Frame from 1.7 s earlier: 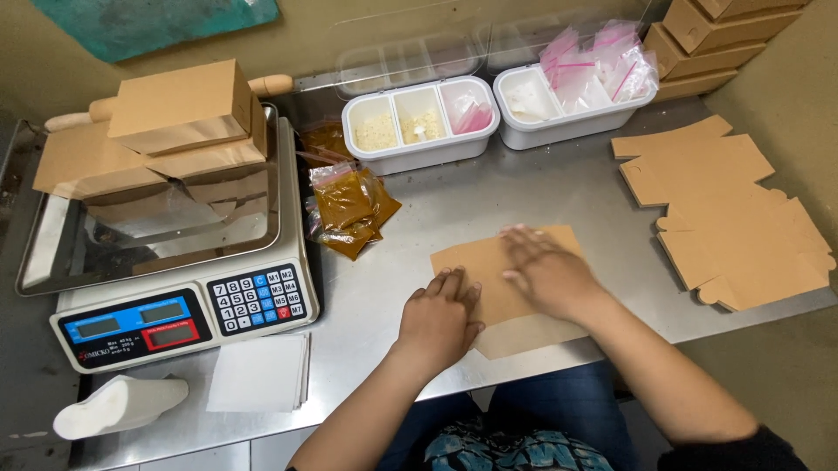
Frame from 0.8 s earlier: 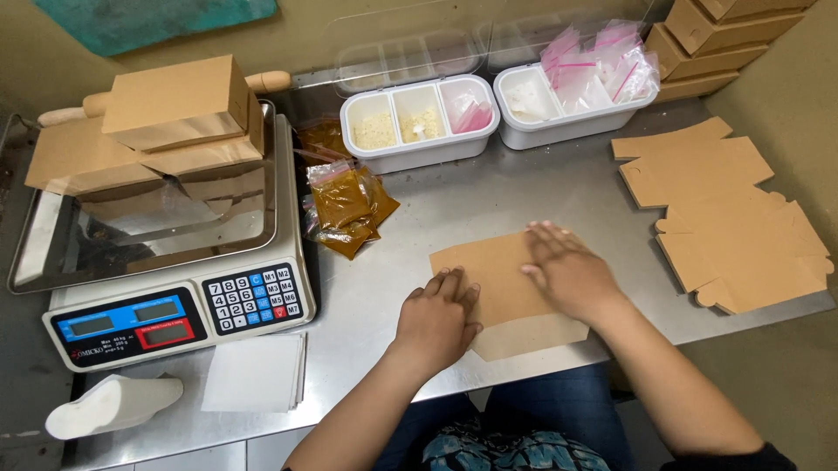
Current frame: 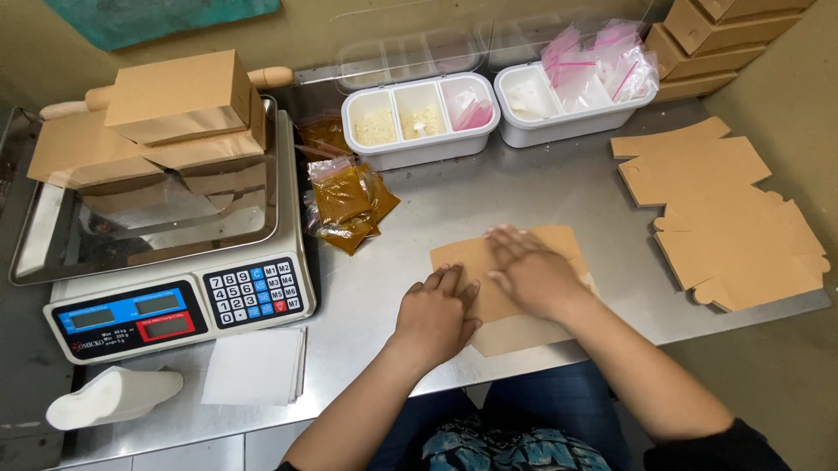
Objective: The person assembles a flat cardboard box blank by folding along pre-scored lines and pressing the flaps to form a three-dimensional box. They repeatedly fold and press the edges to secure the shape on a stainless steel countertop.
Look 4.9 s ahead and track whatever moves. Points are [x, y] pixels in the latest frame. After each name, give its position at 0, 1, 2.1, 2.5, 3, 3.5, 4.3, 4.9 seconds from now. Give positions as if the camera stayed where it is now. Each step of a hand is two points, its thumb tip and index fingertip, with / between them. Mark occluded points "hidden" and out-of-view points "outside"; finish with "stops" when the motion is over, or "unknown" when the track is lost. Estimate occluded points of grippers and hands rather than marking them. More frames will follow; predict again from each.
brown cardboard box blank: [508, 288] [527, 289] [516, 267] [519, 276] [518, 281] [517, 283] stops
left hand: [475, 323]/[474, 288] [476, 334]/[468, 254] [463, 210]/[456, 184] [452, 210]/[457, 208] [458, 238]/[461, 225] [451, 244]/[456, 226] stops
right hand: [487, 272]/[489, 244] [569, 343]/[567, 239] [556, 195]/[544, 180] [536, 197]/[525, 194] [502, 230]/[501, 218] [502, 227]/[506, 208] [497, 230]/[503, 207] [457, 248]/[464, 224]

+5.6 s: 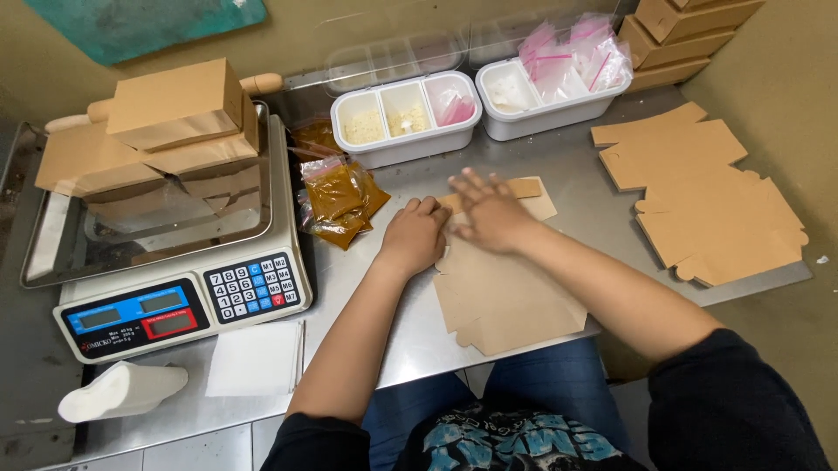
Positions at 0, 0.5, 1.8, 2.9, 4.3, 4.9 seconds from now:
brown cardboard box blank: [504, 268] [507, 265] [509, 261] [516, 250] [505, 248] [502, 250]
left hand: [437, 235]/[445, 216] [434, 234]/[442, 218] [438, 204]/[430, 171] [572, 336]/[576, 296] [549, 318]/[541, 280] [541, 321]/[537, 288]
right hand: [452, 229]/[461, 201] [496, 212]/[519, 185] [617, 276]/[635, 225] [677, 279]/[629, 261] [546, 314]/[547, 280] [542, 314]/[544, 284]

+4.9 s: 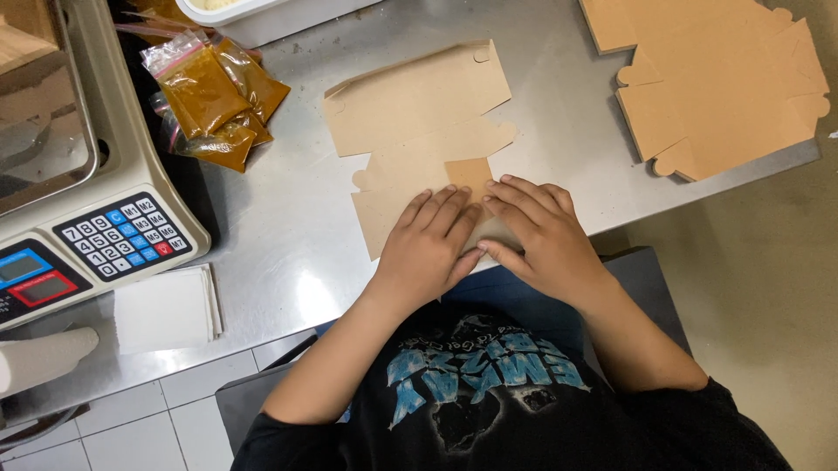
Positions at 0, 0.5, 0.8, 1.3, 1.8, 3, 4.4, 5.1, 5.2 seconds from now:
left hand: [481, 250]/[478, 208] [472, 273]/[472, 215] [474, 280]/[468, 219] [475, 268]/[462, 219] [469, 245]/[467, 217] [470, 243]/[471, 215] [472, 242]/[467, 213] [478, 247]/[471, 218] [482, 265]/[483, 228]
right hand: [480, 244]/[485, 206] [484, 257]/[494, 213] [471, 200]/[477, 166] [491, 254]/[491, 211] [484, 216]/[485, 183] [479, 213]/[482, 179] [533, 242]/[555, 183] [494, 256]/[496, 222] [497, 254]/[498, 223]

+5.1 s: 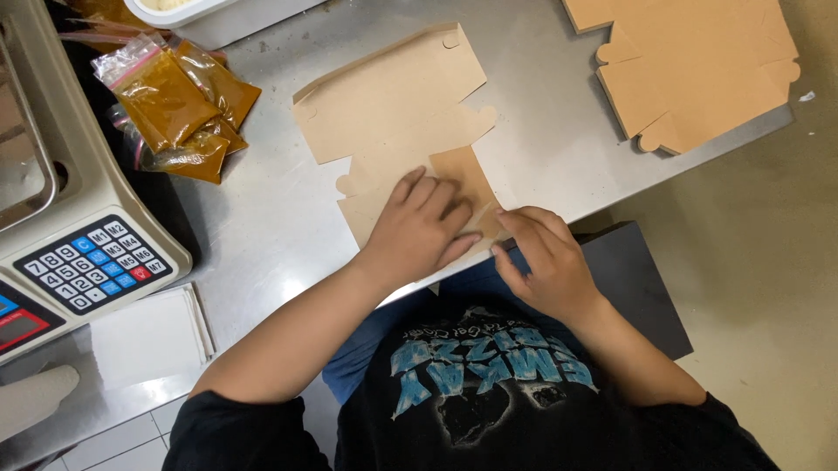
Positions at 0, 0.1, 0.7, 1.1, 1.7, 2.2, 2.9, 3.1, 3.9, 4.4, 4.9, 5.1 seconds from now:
left hand: [477, 238]/[467, 209] [483, 256]/[480, 218] [456, 278]/[490, 231] [458, 278]/[489, 233] [458, 276]/[483, 237] [459, 277]/[485, 239] [458, 278]/[486, 238] [459, 280]/[487, 238] [460, 279]/[487, 238] [461, 279]/[488, 238] [460, 278]/[484, 240] [461, 276]/[493, 234]
right hand: [494, 246]/[495, 211] [497, 243]/[497, 211] [523, 254]/[518, 237] [505, 204]/[495, 198] [524, 232]/[508, 218] [496, 181]/[479, 165] [532, 245]/[513, 229] [498, 192]/[482, 167] [510, 220]/[498, 204] [527, 245]/[510, 218] [490, 184]/[479, 156] [538, 118]/[529, 75]

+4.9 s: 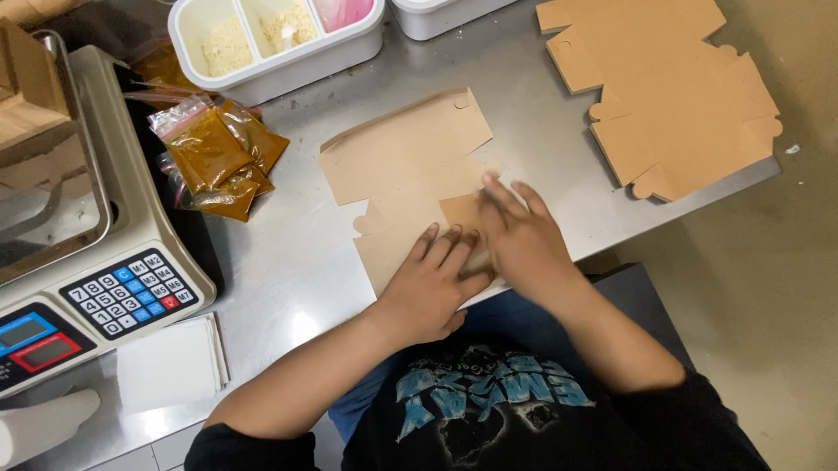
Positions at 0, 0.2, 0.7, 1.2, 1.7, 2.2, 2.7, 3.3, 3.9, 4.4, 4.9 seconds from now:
left hand: [462, 313]/[484, 277] [463, 310]/[493, 272] [465, 311]/[494, 271] [471, 293]/[486, 273] [362, 306]/[318, 282] [368, 321]/[338, 282] [436, 311]/[401, 255] [446, 333]/[414, 283] [460, 287]/[396, 230] [476, 315]/[407, 252] [475, 340]/[411, 270]
right hand: [489, 225]/[479, 200] [530, 168]/[521, 131] [535, 178]/[517, 145] [483, 249]/[464, 221] [459, 251]/[457, 214] [443, 265]/[443, 212] [447, 264]/[428, 225] [444, 275]/[428, 240] stops

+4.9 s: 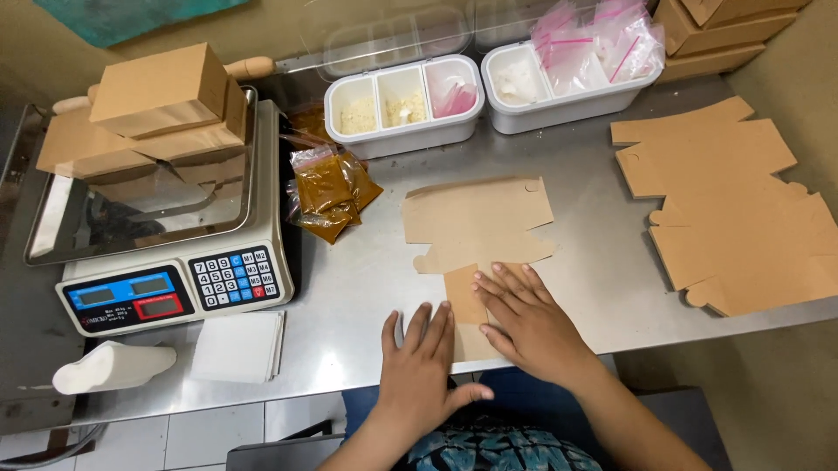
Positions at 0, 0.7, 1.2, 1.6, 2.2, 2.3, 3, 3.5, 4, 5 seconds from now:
left hand: [494, 393]/[450, 315] [496, 377]/[449, 301] [497, 342]/[448, 277] [496, 385]/[451, 310] [486, 354]/[447, 286] [477, 360]/[442, 297] [449, 380]/[433, 317] [439, 386]/[433, 323] [469, 388]/[458, 331] [457, 381]/[454, 365]
right hand: [482, 328]/[473, 286] [483, 330]/[473, 286] [480, 331]/[472, 286] [483, 329]/[474, 286] [481, 331]/[474, 290] [481, 330]/[474, 289] [482, 331]/[472, 290] [467, 358]/[466, 293] [467, 359]/[466, 294] [469, 349]/[457, 300]

